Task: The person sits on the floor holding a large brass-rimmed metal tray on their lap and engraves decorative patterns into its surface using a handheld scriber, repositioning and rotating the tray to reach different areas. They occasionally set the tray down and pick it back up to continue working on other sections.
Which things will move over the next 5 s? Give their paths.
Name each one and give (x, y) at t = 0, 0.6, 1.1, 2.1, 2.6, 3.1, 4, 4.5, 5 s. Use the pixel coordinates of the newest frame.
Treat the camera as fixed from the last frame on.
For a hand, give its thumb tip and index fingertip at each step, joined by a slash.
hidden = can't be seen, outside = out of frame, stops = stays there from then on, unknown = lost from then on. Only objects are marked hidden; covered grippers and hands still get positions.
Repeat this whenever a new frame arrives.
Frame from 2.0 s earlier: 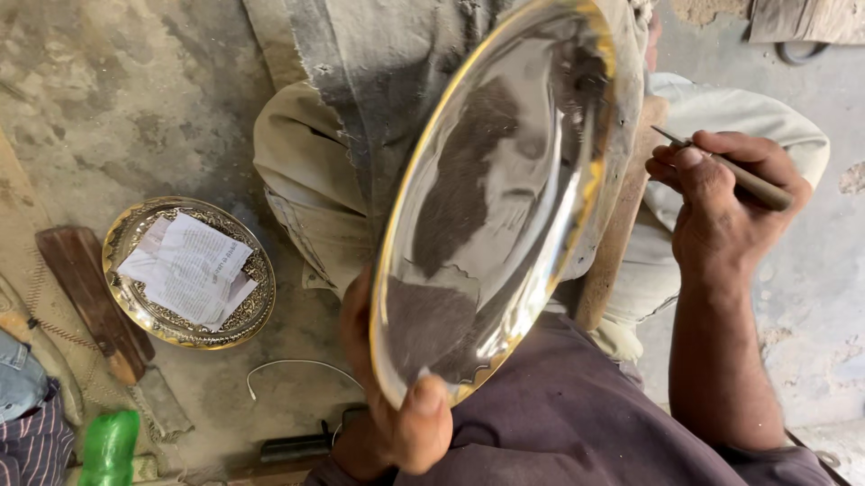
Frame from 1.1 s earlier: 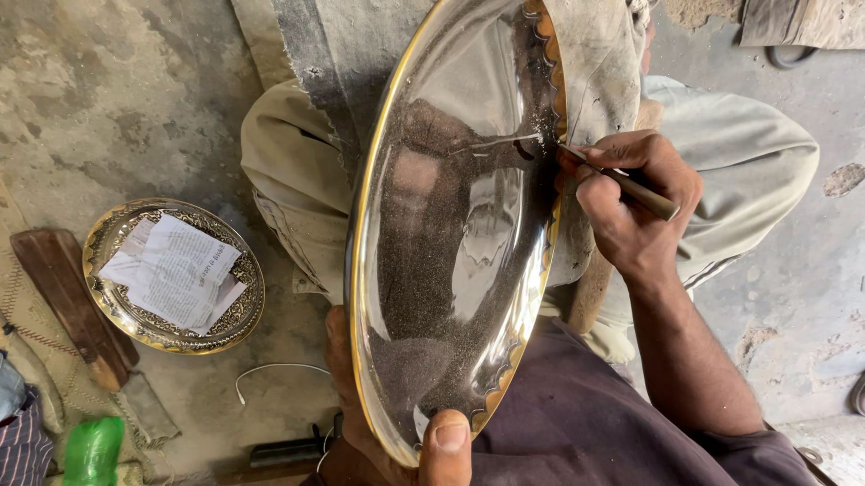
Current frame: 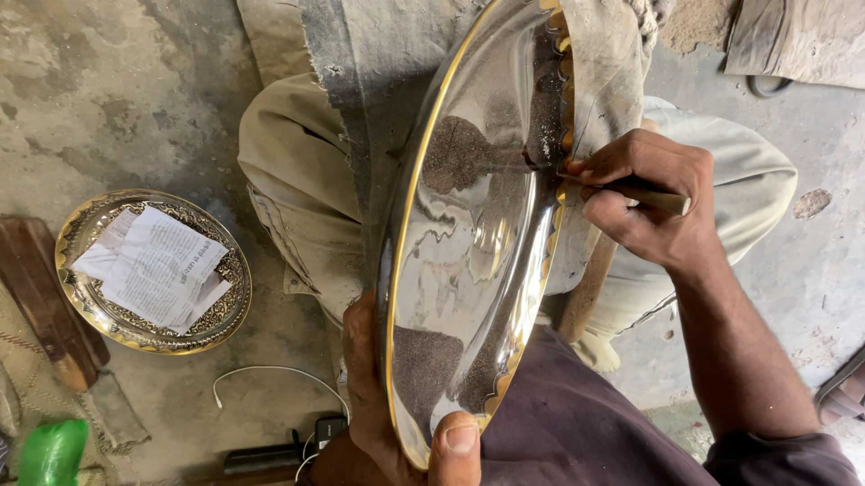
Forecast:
large brass-rimmed metal tray: (477, 223) outside (550, 328) (515, 311) (575, 369) (608, 338) (668, 322) (644, 309) (564, 201)
wooden-handled scriber: (627, 190) outside (740, 303) (703, 280) (730, 318) (716, 303) (749, 317) (728, 317) (780, 264)
right hand: (535, 139)/(518, 130) (745, 477)/(733, 457) (701, 280)/(685, 258) (661, 266)/(644, 256) (701, 310)/(678, 294) (686, 294)/(671, 279) (727, 311)/(713, 299) (706, 312)/(698, 304) (742, 251)/(733, 245)

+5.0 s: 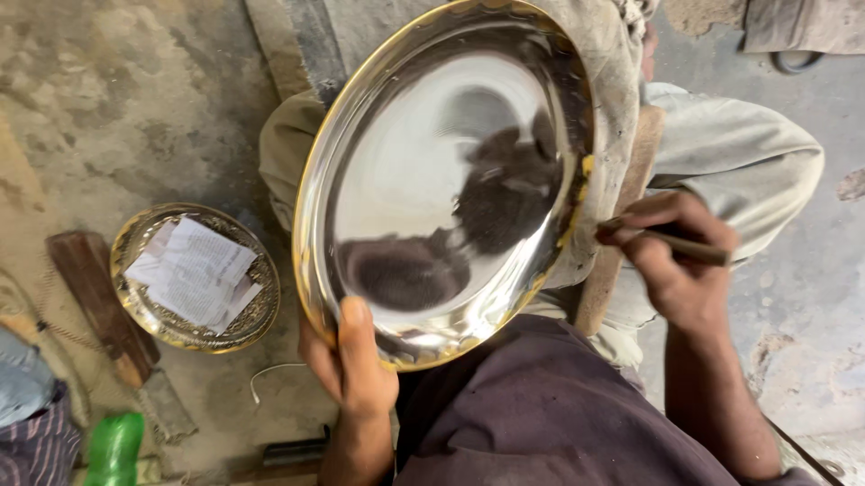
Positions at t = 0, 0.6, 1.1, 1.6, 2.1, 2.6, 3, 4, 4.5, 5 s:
large brass-rimmed metal tray: (443, 185) outside hidden hidden hidden hidden hidden hidden hidden hidden
wooden-handled scriber: (665, 242) (751, 432) hidden hidden hidden hidden hidden hidden hidden hidden
grey cloth tied with rope: (358, 27) (358, 27) (463, 295) (437, 243) (302, 329) (355, 241) (104, 329) outside outside outside
left hand: (351, 314)/(344, 274) (188, 459)/(229, 421) unknown
right hand: (630, 230)/(622, 224) (736, 358)/(681, 305) unknown

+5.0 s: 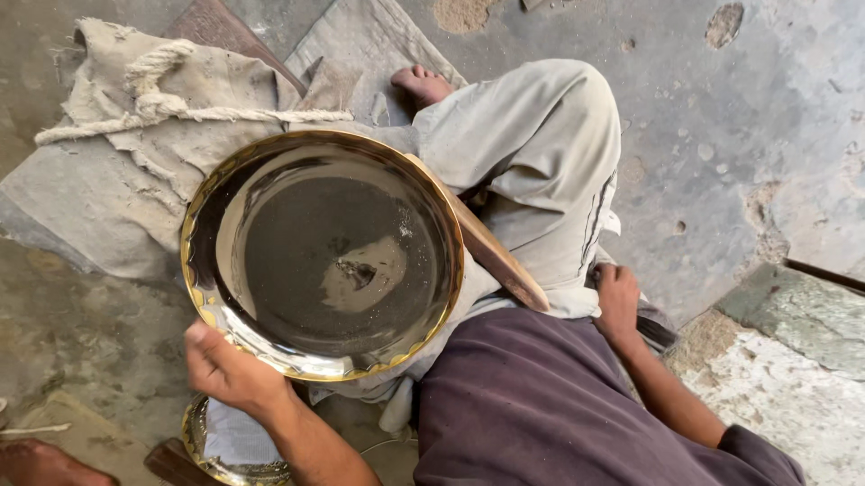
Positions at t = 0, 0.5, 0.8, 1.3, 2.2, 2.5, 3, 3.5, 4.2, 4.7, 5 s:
large brass-rimmed metal tray: (322, 255) (461, 193) stops
metal divider compass: hidden hidden hidden hidden hidden hidden hidden hidden (505, 281) (340, 259) (403, 187)
left hand: (196, 328)/(224, 309) (300, 401)/(269, 409) (408, 369)/(383, 364) (411, 359)/(387, 349) (466, 393)/(444, 380) (466, 399)/(442, 387) (431, 423)/(410, 410) (393, 390)/(371, 382) (479, 280)/(468, 249) (373, 257)/(372, 237) (411, 198)/(405, 192)
right hand: (579, 266)/(592, 243) (542, 232)/(539, 192) (556, 221)/(546, 185) (567, 181)/(560, 145) (634, 339)/(633, 309) (642, 317)/(639, 286) (674, 314)/(668, 293) (742, 194)/(742, 141) (507, 268)/(471, 206) (591, 134)/(575, 114) (570, 152)/(559, 141)

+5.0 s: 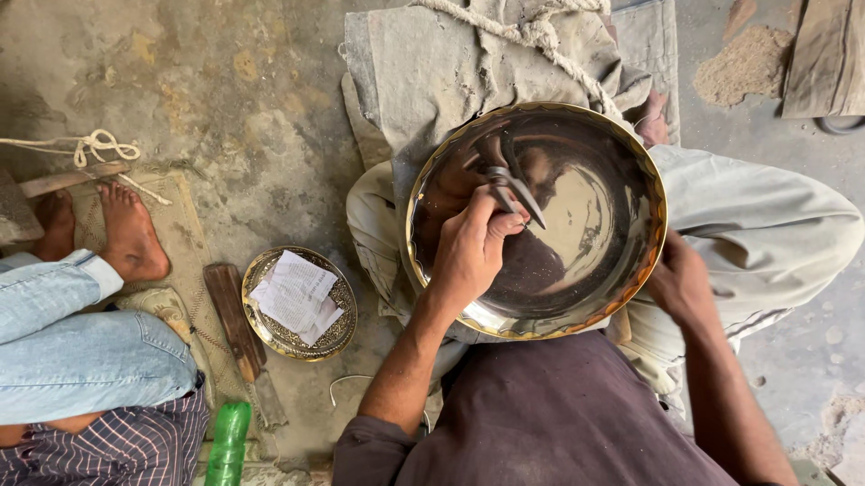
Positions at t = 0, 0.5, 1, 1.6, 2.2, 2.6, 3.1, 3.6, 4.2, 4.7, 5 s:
large brass-rimmed metal tray: (535, 221) (535, 221) (535, 221) (535, 221) (535, 221) (535, 221) (535, 221) (535, 221) (553, 231) (560, 235) (562, 238)
wooden mallet stick: (622, 324) (684, 256) (760, 274) (752, 283) (724, 315) (698, 343) (652, 393) stops
metal divider compass: (515, 197) (536, 216) (548, 249) (549, 236) (563, 245) (546, 258) (563, 259) (550, 284) (580, 327) (548, 322) (576, 324)
left hand: (515, 208)/(513, 201) (529, 225)/(535, 201) (536, 245)/(547, 226) (535, 236)/(547, 213) (535, 239)/(561, 221) (513, 244)/(536, 223) (529, 268)/(528, 241) (494, 268)/(495, 251) (433, 287)/(408, 262) (438, 285)/(415, 253) (437, 289)/(416, 257)
right hand: (643, 246)/(639, 231) (677, 249)/(682, 238) (717, 266)/(775, 225) (703, 298)/(741, 296) (655, 288)/(679, 240) (558, 269)/(562, 246) (550, 263)/(546, 259) (541, 320)/(545, 285) (589, 345)/(607, 326) (563, 360)/(546, 324) (616, 353)/(589, 337)

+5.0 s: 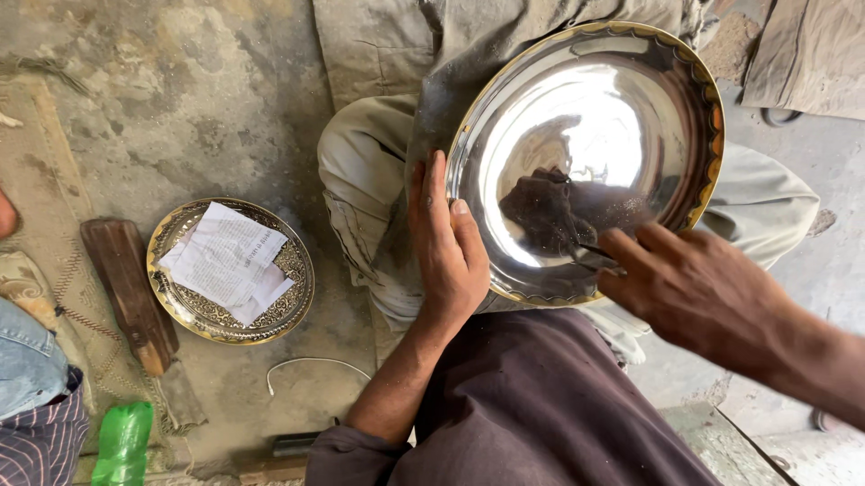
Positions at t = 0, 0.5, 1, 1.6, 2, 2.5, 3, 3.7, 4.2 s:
large brass-rimmed metal tray: (584, 163) (584, 163) (580, 167) (621, 162) stops
metal divider compass: (599, 258) (588, 251) (599, 254) (657, 304) (686, 294) (586, 127) (723, 343) (693, 374) (767, 318)
left hand: (460, 205)/(438, 159) (461, 207)/(438, 160) (457, 213)/(436, 167) (594, 297)/(612, 271) (634, 323)/(665, 286) (603, 166)/(584, 161) (685, 348)/(673, 315) (702, 432)/(700, 360) (683, 332)/(641, 313)
right hand: (646, 286)/(613, 271) (656, 301)/(579, 254) (637, 290)/(597, 254) (679, 350)/(658, 312) (678, 307)/(706, 263) (759, 237)/(771, 215) (707, 350)/(717, 323) (675, 387)/(665, 351) (781, 362)/(690, 313)

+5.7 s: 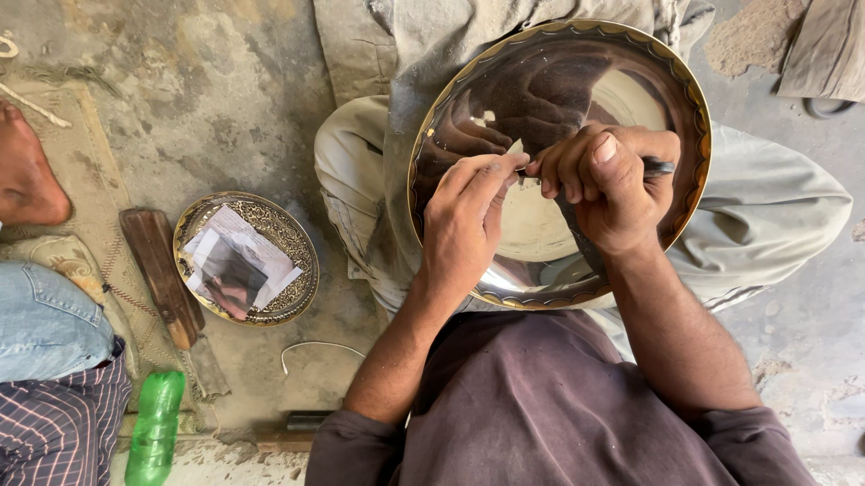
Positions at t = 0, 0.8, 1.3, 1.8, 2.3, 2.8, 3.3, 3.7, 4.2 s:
metal divider compass: (601, 167) (590, 195) (553, 209) (519, 231) (494, 242) (490, 245) (485, 200) (491, 150) (481, 170)
left hand: (510, 178)/(521, 154) (513, 200)/(521, 169) (506, 221)/(521, 194) (478, 265)/(489, 254) (472, 282)/(473, 257) (467, 287)/(469, 266) (438, 238)/(441, 216) (383, 212)/(385, 194) (440, 234)/(441, 205)
right hand: (604, 146)/(585, 196) (551, 188)/(547, 201) (496, 217)/(541, 200) (478, 260)/(527, 213) (464, 283)/(505, 223) (462, 284)/(504, 227) (451, 251)/(513, 192) (463, 176)/(521, 161) (442, 194)/(507, 168)

